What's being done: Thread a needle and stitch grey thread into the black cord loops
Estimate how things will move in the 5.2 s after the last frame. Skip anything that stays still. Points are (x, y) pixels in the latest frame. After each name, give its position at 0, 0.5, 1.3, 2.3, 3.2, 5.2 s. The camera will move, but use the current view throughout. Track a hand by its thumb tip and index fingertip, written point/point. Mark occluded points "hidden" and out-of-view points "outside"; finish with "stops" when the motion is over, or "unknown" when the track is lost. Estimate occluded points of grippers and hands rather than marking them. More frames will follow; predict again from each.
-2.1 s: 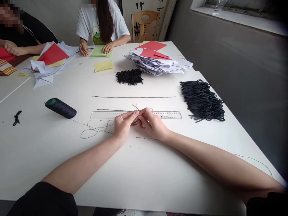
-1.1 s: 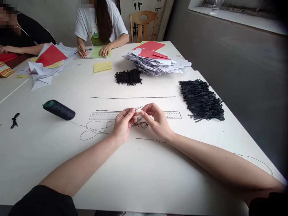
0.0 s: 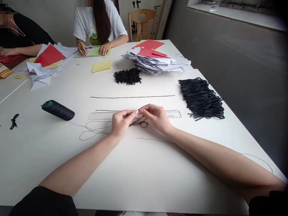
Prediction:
long folded black thread: (138, 111) (137, 110) (137, 111) (137, 111) (138, 112) (183, 112)
left hand: (138, 111)/(139, 113) (136, 110)/(137, 112) (138, 111)/(139, 114) (138, 112)/(138, 115) (138, 112)/(138, 116) (144, 122)/(142, 125)
right hand: (140, 110)/(140, 112) (141, 109)/(137, 106) (140, 110)/(137, 113) stops

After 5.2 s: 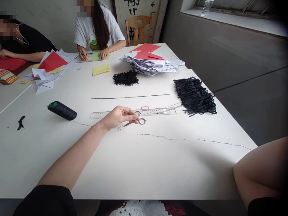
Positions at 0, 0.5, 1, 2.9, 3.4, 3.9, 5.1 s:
small metal scissors: (134, 121) (134, 121) (134, 121) (134, 121) (134, 121) (134, 121) (132, 142)
long folded black thread: (173, 107) (174, 102) (161, 132) (162, 105) (161, 108) (151, 120) (143, 124)
left hand: (139, 117)/(139, 121) (108, 128)/(107, 128) (159, 121)/(161, 107) (127, 138)/(127, 140) (126, 140)/(127, 141) (124, 134)/(124, 137) (123, 130)/(123, 133)

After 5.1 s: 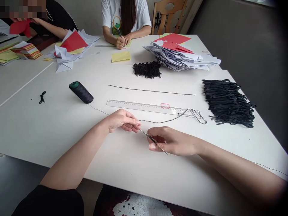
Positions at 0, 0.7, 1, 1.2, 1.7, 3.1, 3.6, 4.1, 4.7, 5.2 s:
small metal scissors: (151, 138) (146, 139) (146, 139) (146, 141) (148, 157) stops
long folded black thread: (166, 121) (165, 121) (165, 121) (165, 121) (171, 118) (150, 102) (149, 103) (148, 102) (148, 103) (148, 99)
left hand: (142, 123)/(140, 126) (142, 124)/(140, 126) (143, 123)/(140, 126) (142, 123)/(140, 126) (144, 122)/(141, 125) (107, 97)/(106, 97) unknown
right hand: (147, 147)/(159, 144) (143, 149)/(158, 145) (143, 149)/(158, 145) (150, 152)/(155, 149) (149, 141)/(146, 133) (198, 113)/(197, 107) (195, 115)/(197, 109) (195, 115)/(197, 110) (196, 111)/(195, 106) (191, 110)/(189, 104)

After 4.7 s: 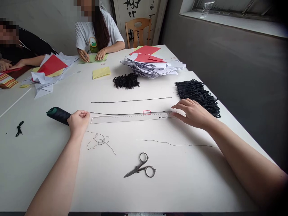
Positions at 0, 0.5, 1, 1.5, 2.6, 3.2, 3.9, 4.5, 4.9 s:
long folded black thread: (130, 114) (130, 110) (131, 109) (131, 105) (132, 101) (131, 102) (137, 97) (123, 91) (139, 107)
left hand: (88, 114)/(88, 115) (88, 113)/(88, 113) (102, 116)/(97, 111) (102, 112)/(97, 107) (103, 106)/(92, 100) (109, 102)/(110, 95) (139, 95)/(136, 102) (122, 85)/(119, 96) (140, 105)/(134, 114)
right hand: (173, 114)/(172, 109) (169, 114)/(167, 108) (167, 111)/(168, 106) (166, 108)/(169, 102) (154, 102)/(154, 99) (141, 99)/(138, 101) (137, 96)/(140, 100) (143, 110)/(138, 100) (136, 111)/(139, 111)

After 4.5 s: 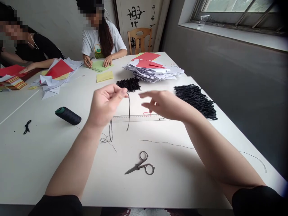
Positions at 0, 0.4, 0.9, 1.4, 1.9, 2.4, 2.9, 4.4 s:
long folded black thread: (126, 92) (140, 107) (146, 104) (176, 75) (151, 87) (155, 89) (160, 93) (164, 107)
left hand: (126, 87)/(123, 96) (141, 105)/(136, 113) (143, 102)/(135, 110) (142, 114)/(137, 121) (156, 113)/(165, 108) (153, 117)/(158, 123) (154, 118)/(157, 127) (163, 132)/(165, 136)
right hand: (143, 110)/(139, 101) (137, 110)/(140, 111) (154, 107)/(160, 109) (200, 52)/(205, 63) (153, 82)/(157, 89) (158, 82)/(161, 86) (161, 75)/(168, 79) (160, 75)/(166, 81)

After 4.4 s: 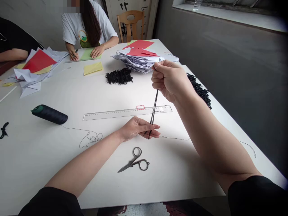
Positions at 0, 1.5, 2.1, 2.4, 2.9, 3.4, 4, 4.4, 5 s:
long folded black thread: (156, 99) (157, 100) (159, 101) (157, 100) (153, 104) (149, 101) (127, 105) (130, 102) (129, 98)
left hand: (156, 127)/(159, 131) (155, 131)/(161, 131) (156, 133)/(163, 134) (140, 108)/(143, 101) (154, 112)/(157, 113) (147, 108)/(148, 111) (130, 102)/(130, 104) (129, 112)/(130, 114) (131, 100)/(130, 96)
right hand: (151, 60)/(158, 68) (152, 62)/(158, 67) (150, 64)/(156, 67) (148, 68)/(150, 69) (143, 72)/(145, 74) (143, 68)/(147, 73) (130, 100)/(131, 103) (133, 93)/(135, 97) (132, 95)/(132, 97)

